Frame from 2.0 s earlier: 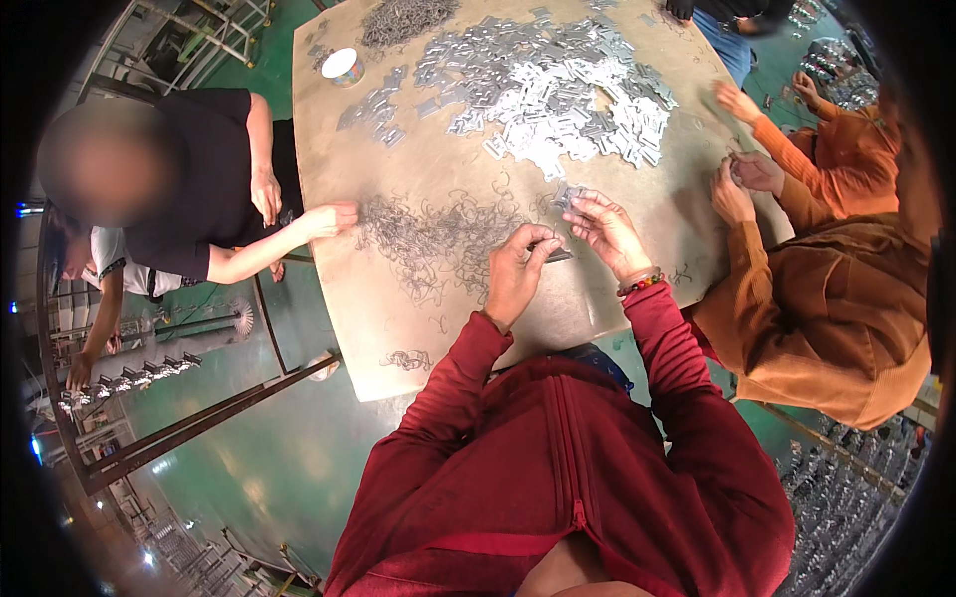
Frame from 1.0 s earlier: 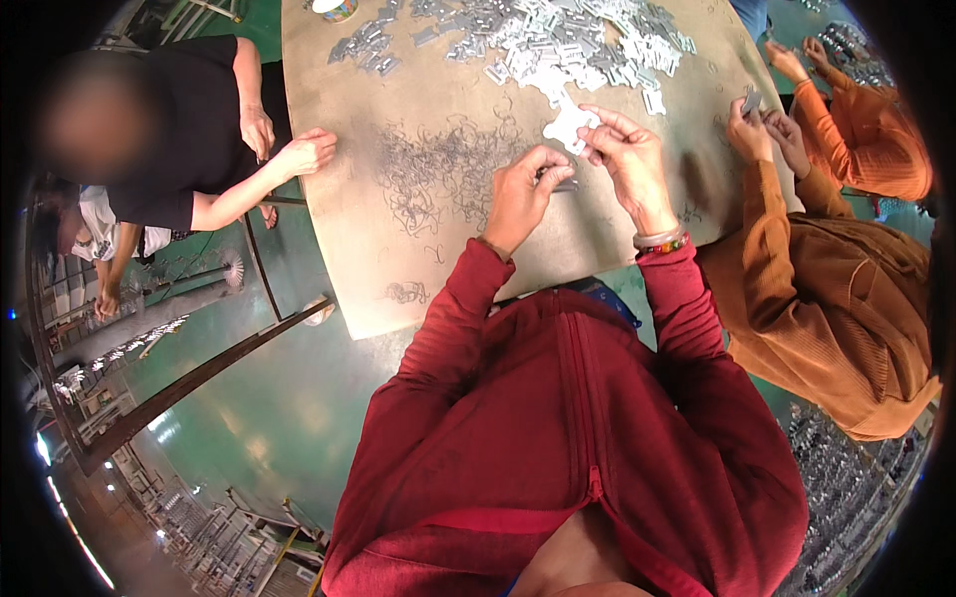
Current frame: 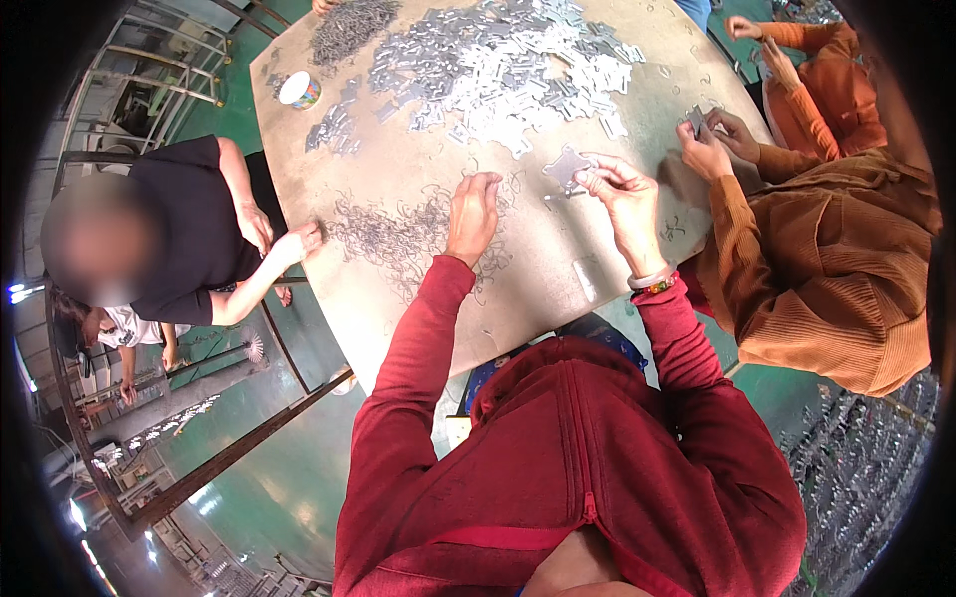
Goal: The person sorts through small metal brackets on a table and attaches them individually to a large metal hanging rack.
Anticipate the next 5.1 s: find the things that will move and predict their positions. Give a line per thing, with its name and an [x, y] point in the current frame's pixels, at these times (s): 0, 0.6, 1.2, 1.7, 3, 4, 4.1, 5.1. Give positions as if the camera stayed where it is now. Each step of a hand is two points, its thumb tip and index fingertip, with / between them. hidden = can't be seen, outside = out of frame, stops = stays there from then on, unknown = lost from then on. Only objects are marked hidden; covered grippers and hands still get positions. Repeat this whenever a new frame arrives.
chain of hooked metal brackets: [568, 194] [532, 192] [490, 190] [560, 196] [615, 189] [590, 196] [596, 190] [578, 207]
flat silver metal bracket: [566, 169] [532, 168] hidden hidden hidden hidden hidden hidden
flat silver metal bracket: hidden hidden [606, 122] [561, 135] [627, 161] [593, 160] [587, 161] hidden
left hand: [494, 185]/[494, 180] [520, 153]/[525, 149] [472, 198]/[473, 191] [550, 186]/[552, 181] [509, 180]/[508, 178] [580, 131]/[582, 131] [571, 136]/[573, 133] [529, 219]/[517, 218]
right hand: [581, 179]/[583, 157] [549, 176]/[549, 157] [604, 127]/[616, 124] [583, 137]/[578, 133] [647, 178]/[650, 160] [613, 172]/[615, 156] [608, 176]/[610, 160] [586, 123]/[589, 111]

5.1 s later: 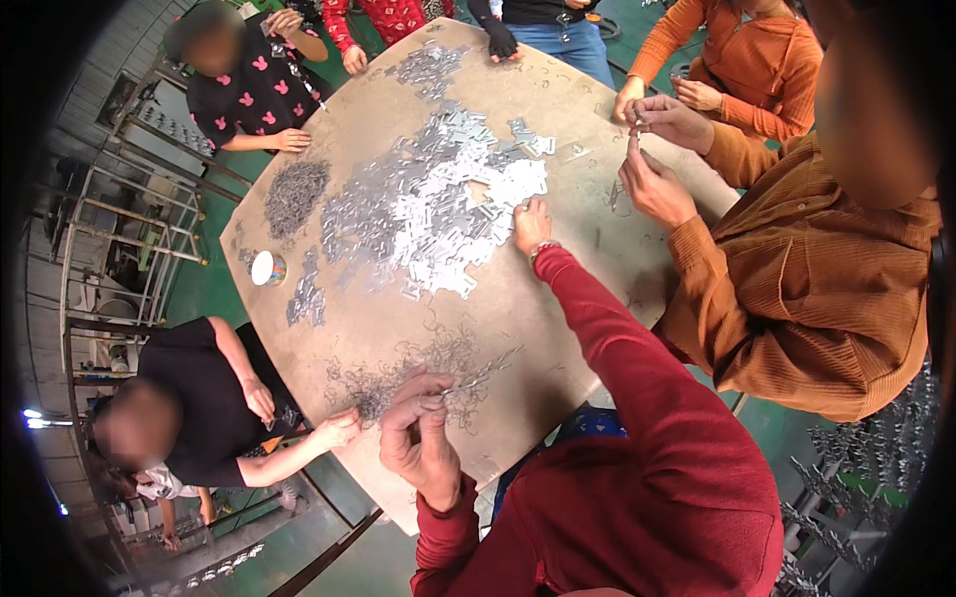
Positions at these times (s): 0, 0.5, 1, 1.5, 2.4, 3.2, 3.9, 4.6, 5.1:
chain of hooked metal brackets: [478, 376] [484, 406] [487, 361] [458, 357] [512, 348] [435, 368] [323, 509] [457, 487] [511, 492]
flat silver metal bracket: hidden [492, 249] [446, 321] [437, 300] [499, 293] [395, 373] [297, 486] hidden hidden
flat silver metal bracket: hidden hidden hidden hidden hidden [535, 226] [507, 240] [430, 433] [634, 460]
left hand: [436, 403]/[428, 403] [468, 405]/[465, 402] [472, 356]/[470, 349] [429, 319]/[428, 306] [452, 304]/[457, 291] [345, 381]/[338, 368] [250, 483]/[239, 474] [440, 471]/[438, 459] [420, 434]/[420, 413]
right hand: [521, 226]/[520, 212] [498, 248]/[494, 239] [465, 329]/[457, 291] [464, 306]/[463, 280] [526, 290]/[530, 272] [541, 224]/[540, 218] [504, 237]/[488, 222] [440, 464]/[388, 384] [667, 503]/[668, 439]

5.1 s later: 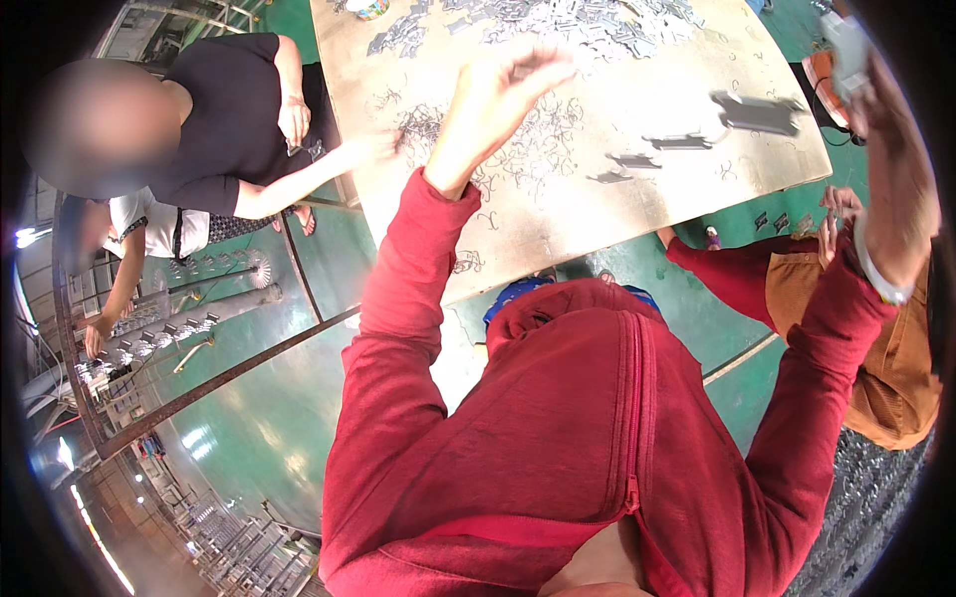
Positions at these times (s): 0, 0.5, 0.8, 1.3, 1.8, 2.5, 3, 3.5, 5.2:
chain of hooked metal brackets: [680, 143] [774, 258] [741, 298] [690, 267] [705, 246] hidden hidden hidden [714, 240]
flat silver metal bracket: [845, 57] [906, 272] [834, 314] [699, 249] [712, 230] hidden hidden hidden hidden
flat silver metal bracket: hidden hidden hidden hidden hidden hidden hidden [622, 73] [731, 203]
left hand: [571, 77]/[570, 69] [535, 181]/[533, 179] [493, 147]/[497, 141] [693, 213]/[697, 211] [718, 208]/[719, 208] [700, 267]/[703, 264] [692, 262]/[694, 257] [667, 255]/[671, 250] [701, 232]/[704, 228]

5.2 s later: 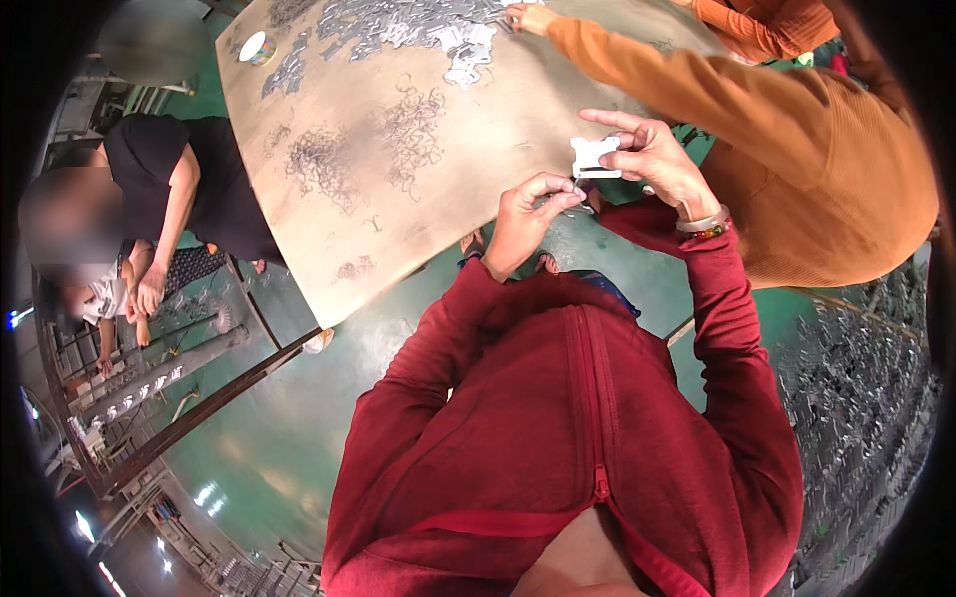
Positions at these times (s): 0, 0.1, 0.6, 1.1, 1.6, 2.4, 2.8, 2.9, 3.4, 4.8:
chain of hooked metal brackets: [589, 201] [586, 202] [558, 199] [527, 196] [576, 188] [580, 177] [565, 161] [570, 164] [598, 197] [477, 192]
flat silver metal bracket: [596, 157] [593, 157] [588, 171] [563, 180] [586, 165] [578, 168] [568, 150] [570, 153] [599, 183] hidden
small wire hook: hidden hidden hidden hidden hidden [574, 145] [556, 116] [559, 114] [604, 140] hidden
left hand: [570, 197]/[573, 192] [569, 198]/[572, 193] [576, 210]/[577, 205] [413, 197]/[404, 200] [490, 151]/[492, 141] [568, 156]/[578, 161] [552, 127]/[561, 134] [564, 124]/[574, 132] [598, 153]/[609, 154] [571, 212]/[564, 196]
right hand: [608, 159]/[585, 116] [610, 161]/[583, 119] [595, 168]/[585, 142] [582, 176]/[578, 168] [600, 160]/[589, 149] [600, 176]/[591, 159] [586, 155]/[577, 141] [586, 155]/[579, 140] [615, 183]/[608, 168] [492, 81]/[489, 75]

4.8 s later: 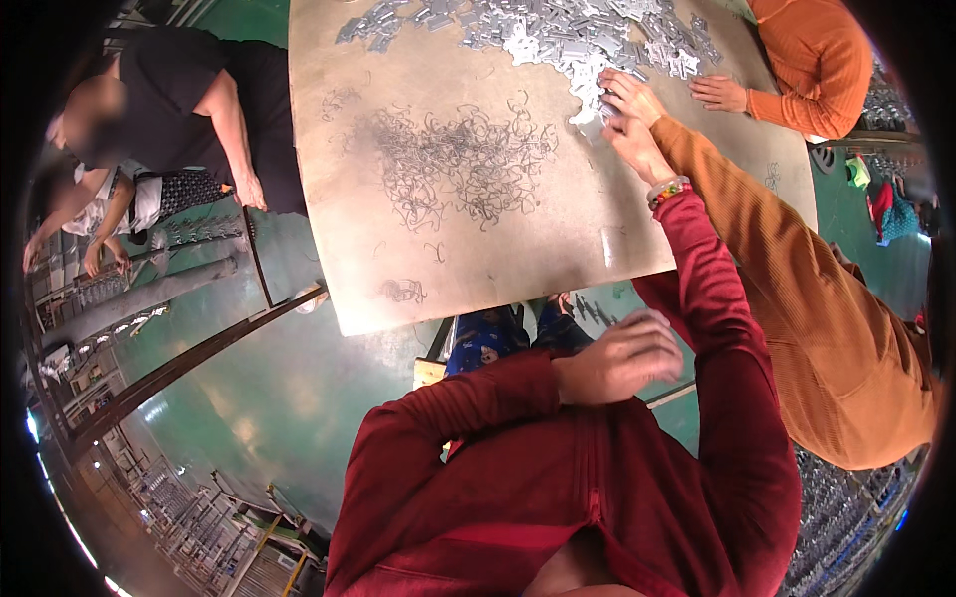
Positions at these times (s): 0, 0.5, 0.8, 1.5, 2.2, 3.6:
chain of hooked metal brackets: [593, 312] [669, 327] [681, 350] [699, 364] [685, 356] [710, 481]
flat silver metal bracket: [606, 113] [682, 263] [701, 291] [737, 314] [745, 363] [758, 473]
small wire hook: hidden [673, 300] [685, 311] [713, 337] hidden hidden
left hand: [670, 375]/[676, 368] [662, 311]/[664, 307] [682, 332]/[683, 328] [699, 347]/[704, 344] [484, 224]/[471, 224] [776, 463]/[780, 458]
right hand: [608, 138]/[605, 128] [700, 267]/[688, 247] [722, 302]/[715, 271] [751, 321]/[755, 290] [758, 379]/[772, 357] [741, 489]/[766, 486]

